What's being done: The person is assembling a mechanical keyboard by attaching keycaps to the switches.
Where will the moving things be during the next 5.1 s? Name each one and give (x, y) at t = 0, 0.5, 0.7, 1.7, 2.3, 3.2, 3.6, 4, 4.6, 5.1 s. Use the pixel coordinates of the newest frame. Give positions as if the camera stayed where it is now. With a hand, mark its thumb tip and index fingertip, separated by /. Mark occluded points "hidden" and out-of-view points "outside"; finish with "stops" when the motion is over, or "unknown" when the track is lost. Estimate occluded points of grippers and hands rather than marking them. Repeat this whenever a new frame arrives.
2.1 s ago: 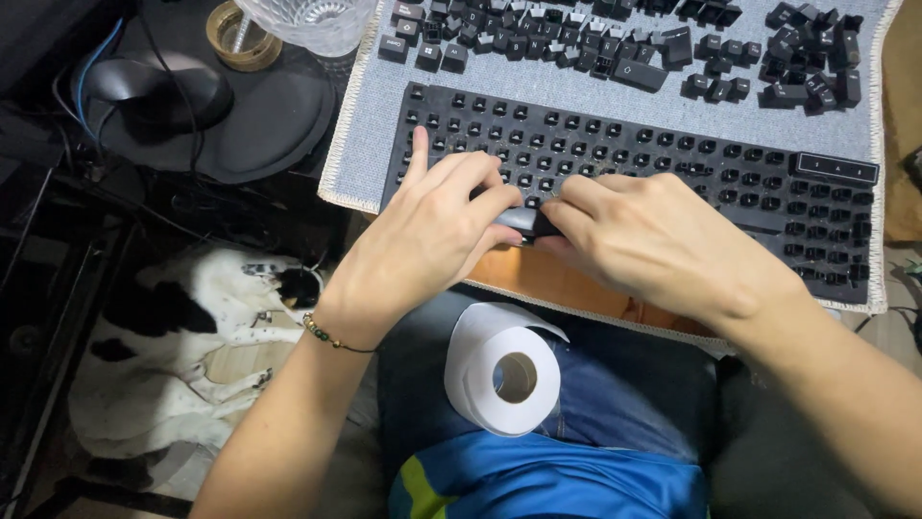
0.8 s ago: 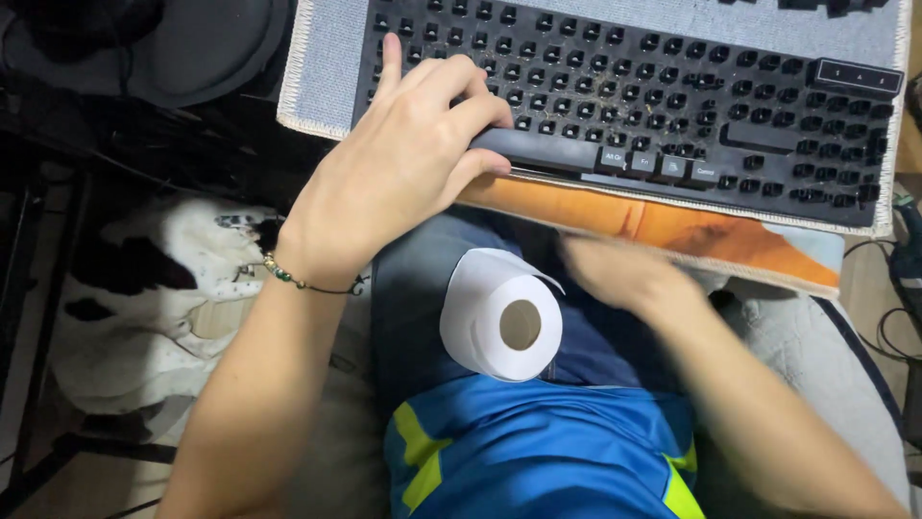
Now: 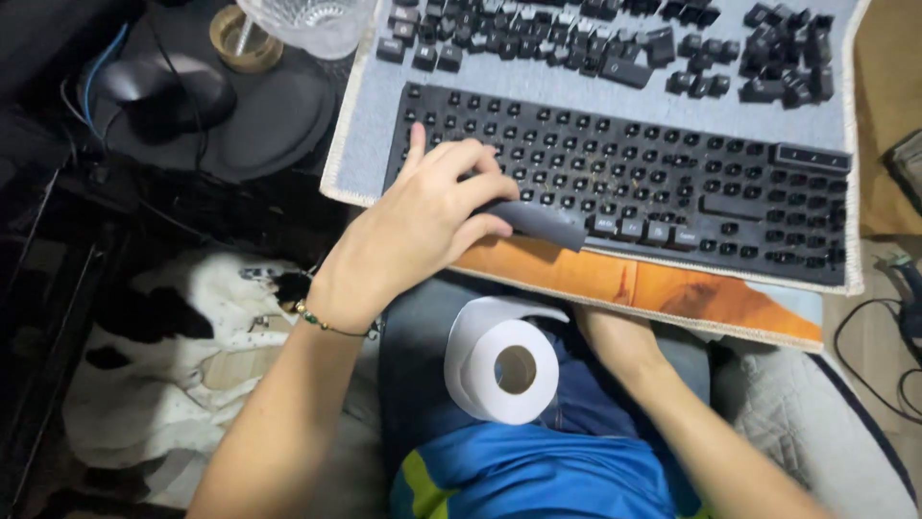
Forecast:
long black spacebar keycap: (524, 219) (489, 187) (494, 133) (516, 157) (514, 144) (473, 144) (480, 156) (494, 165) (496, 153) (498, 131)
thin metal stabilizer wire: hidden hidden (588, 167) (538, 163) (539, 156) (543, 144) (546, 146) (534, 148) (526, 154) (520, 161)
left hand: (502, 228)/(506, 200) (473, 205)/(468, 172) (478, 177)/(475, 144) (501, 204)/(516, 137) (501, 183)/(508, 104) (483, 184)/(504, 122) (473, 132)/(522, 89) (491, 150)/(531, 120) (495, 149)/(536, 126) (495, 147)/(527, 145)
right hand: (573, 300)/(570, 259) (661, 292)/(657, 272) (586, 200)/(587, 174) (540, 188)/(541, 164) (544, 182)/(538, 161) (564, 171)/(544, 155) (564, 177)/(552, 161) (564, 172)/(548, 153) (557, 190)/(542, 152) (541, 196)/(528, 158)

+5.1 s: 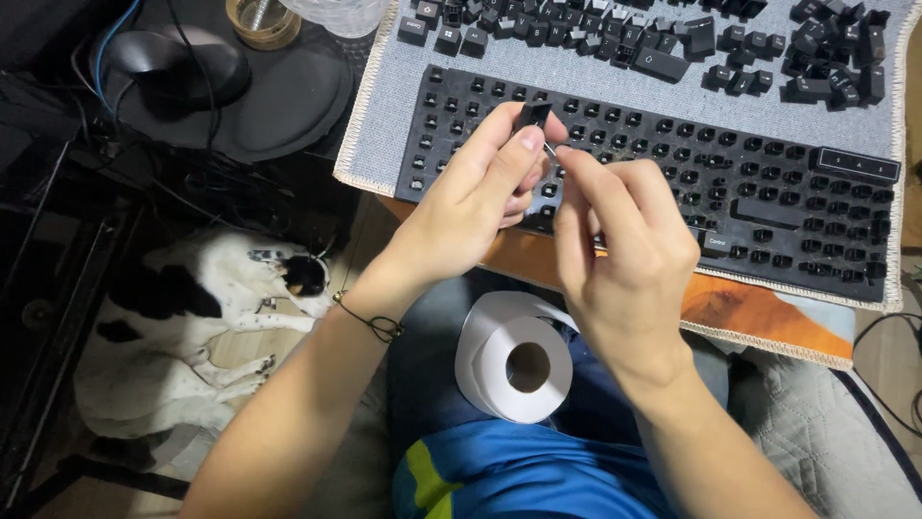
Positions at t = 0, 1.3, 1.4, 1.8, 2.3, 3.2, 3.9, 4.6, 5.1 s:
long black spacebar keycap: (532, 121) (530, 118) (531, 120) (522, 109) (496, 148) (502, 147) (507, 144) (501, 134) (526, 139)
thin metal stabilizer wire: (555, 156) (548, 153) (549, 155) (542, 151) (511, 146) (512, 149) (512, 148) (503, 141) (523, 139)
left hand: (529, 139)/(562, 137) (528, 140)/(563, 134) (530, 142)/(568, 133) (521, 127)/(558, 119) (482, 96)/(521, 79) (508, 109)/(529, 63) (510, 108)/(531, 57) (500, 98)/(523, 37) (539, 172)/(524, 15)
right hand: (573, 194)/(564, 153) (558, 200)/(556, 151) (564, 202)/(560, 152) (543, 193)/(554, 145) (535, 213)/(534, 188) (523, 216)/(534, 205) (524, 213)/(557, 185) (541, 213)/(542, 188) (559, 224)/(566, 192)

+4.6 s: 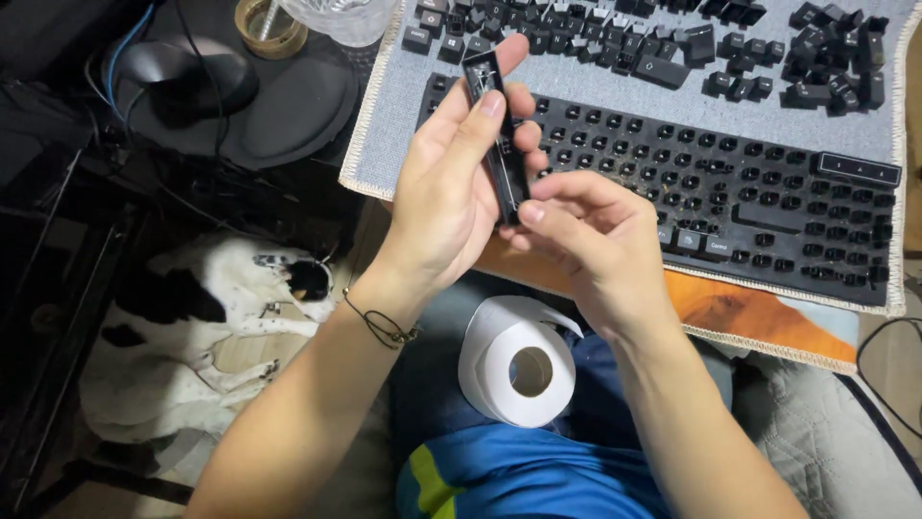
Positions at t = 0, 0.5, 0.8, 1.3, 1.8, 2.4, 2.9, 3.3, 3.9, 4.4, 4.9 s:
long black spacebar keycap: (498, 140) (523, 145) (531, 131) (538, 133) (531, 159) (537, 65) (549, 83) stops
thin metal stabilizer wire: (500, 147) (518, 145) (528, 133) (533, 134) hidden hidden hidden hidden hidden hidden hidden
black Alt Gr keycap: (636, 233) (636, 233) (636, 233) (636, 233) (636, 233) (636, 233) (636, 233) (636, 233) (632, 236) (633, 235) (666, 189)
left hand: (495, 105)/(519, 46) (534, 177)/(518, 25) (543, 192)/(542, 74) (541, 165)/(562, 71) (524, 183)/(547, 75) (468, 143)/(465, 133) (505, 154)/(491, 118) (642, 250)/(641, 218) (620, 247)/(633, 218) (617, 242)/(626, 222) (639, 253)/(642, 147)
right hand: (538, 217)/(539, 193) (556, 228)/(563, 196) (574, 213)/(573, 187) (578, 218)/(576, 198) (590, 190)/(592, 153) (601, 82)/(592, 58) (643, 88)/(646, 55) (658, 258)/(663, 215) (656, 263)/(651, 214) (660, 258)/(647, 211) (681, 212)/(693, 169)

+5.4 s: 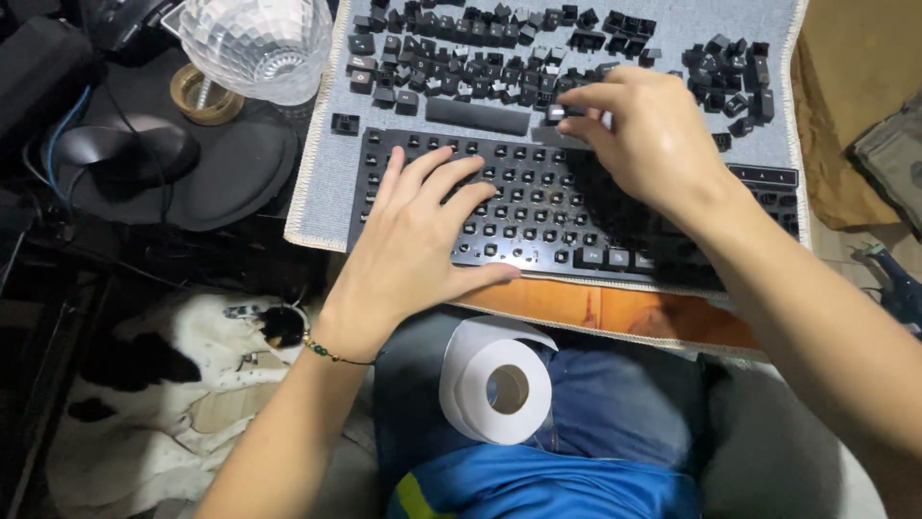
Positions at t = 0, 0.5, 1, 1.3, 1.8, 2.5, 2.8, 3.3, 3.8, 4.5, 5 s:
black Alt Gr keycap: (556, 112) (538, 120) (534, 129) stops
black Control keycap: (344, 124) (344, 124) (336, 127) (356, 105) (354, 102) (353, 111) stops
wide black keycap: (719, 141) (719, 141) (719, 141) (719, 141) (719, 141) (725, 120) (728, 113) (751, 123) (726, 119) (706, 116) (706, 116)
small square black keycap: (637, 123) (637, 123) (637, 123) (637, 123) (637, 123) (637, 123) (649, 145) (648, 133) (642, 127) (633, 117) (633, 117)
left hand: (509, 273)/(493, 191) (513, 265)/(490, 188) (325, 143)/(327, 119) (337, 110)/(339, 95) (349, 110)/(353, 92) (525, 171)/(531, 145) (648, 140)/(643, 147) (625, 139)/(636, 131) (632, 112)/(631, 112) (585, 258)/(583, 234) (571, 267)/(578, 248)
right hand: (571, 126)/(568, 100) (555, 131)/(549, 103) (625, 150)/(646, 115) (636, 187)/(646, 162) (787, 151)/(799, 124) (721, 139)/(721, 118) (724, 137)/(723, 106) (715, 150)/(719, 133) (721, 153)/(725, 136) (604, 272)/(600, 239) (611, 270)/(613, 255)

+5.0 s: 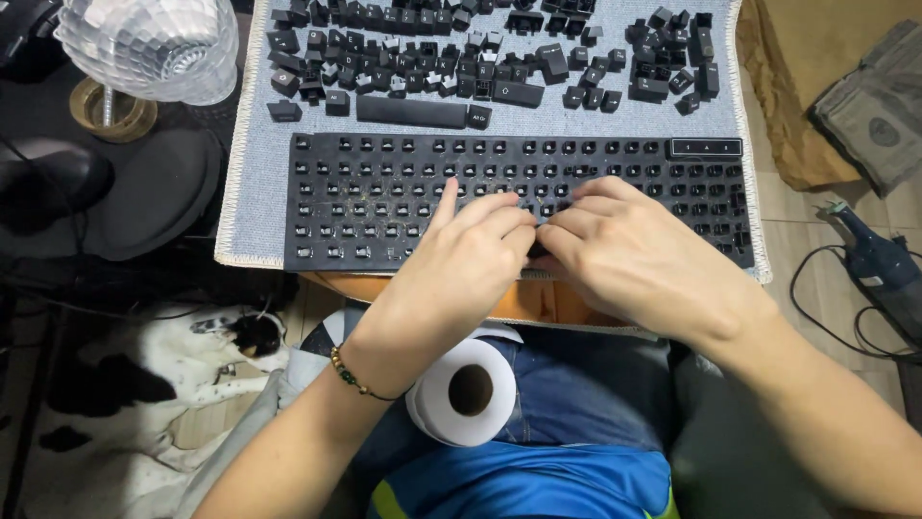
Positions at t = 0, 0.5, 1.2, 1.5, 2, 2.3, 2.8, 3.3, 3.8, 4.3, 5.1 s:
black Fn keycap: (534, 248) (533, 251) (530, 241) (561, 196) (503, 116) (503, 113) (517, 125) (517, 125) (517, 125) (525, 126) hidden
black menu keycap: (568, 251) (568, 251) (568, 251) (568, 251) (568, 251) (568, 251) (568, 251) (569, 250) (582, 187) (597, 117) (541, 114)
left hand: (522, 263)/(529, 242) (507, 253)/(518, 231) (517, 246)/(516, 230) (522, 242)/(519, 185) (450, 223)/(442, 173) (452, 222)/(445, 176) (531, 250)/(520, 214) (547, 251)/(535, 256) (553, 254)/(549, 247) (524, 135)/(526, 120) (513, 109)/(511, 110)
right hand: (564, 262)/(565, 246) (564, 262)/(568, 249) (568, 250)/(564, 227) (573, 221)/(564, 189) (513, 121)/(510, 100) (522, 119)/(518, 95) (579, 228)/(581, 184) (591, 262)/(579, 240) (587, 259)/(587, 242) (609, 136)/(615, 103) (563, 134)/(560, 104)

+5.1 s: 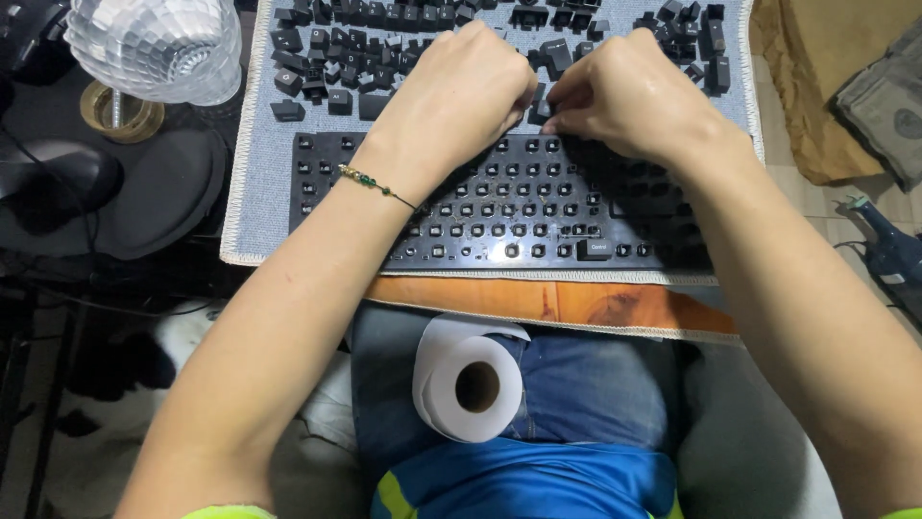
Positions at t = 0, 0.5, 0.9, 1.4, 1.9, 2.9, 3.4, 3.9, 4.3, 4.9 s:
black Control keycap: (594, 249) (594, 249) (594, 249) (594, 249) (616, 246) hidden hidden (606, 240) (618, 139) (563, 102)
left hand: (513, 101)/(511, 102) (504, 105)/(507, 106) (504, 105)/(507, 103) (547, 176)/(546, 161) (596, 253)/(589, 246) (601, 254)/(607, 228) (593, 248)/(586, 243) (601, 252)/(605, 230) (531, 200)/(549, 153) (441, 169)/(452, 146)
right hand: (564, 126)/(561, 95) (542, 122)/(566, 97) (558, 108)/(555, 101) (609, 180)/(616, 168) (637, 256)/(612, 224) (638, 255)/(625, 228) (605, 255)/(623, 231) (604, 259)/(624, 231) (630, 156)/(634, 121) (579, 119)/(581, 78)

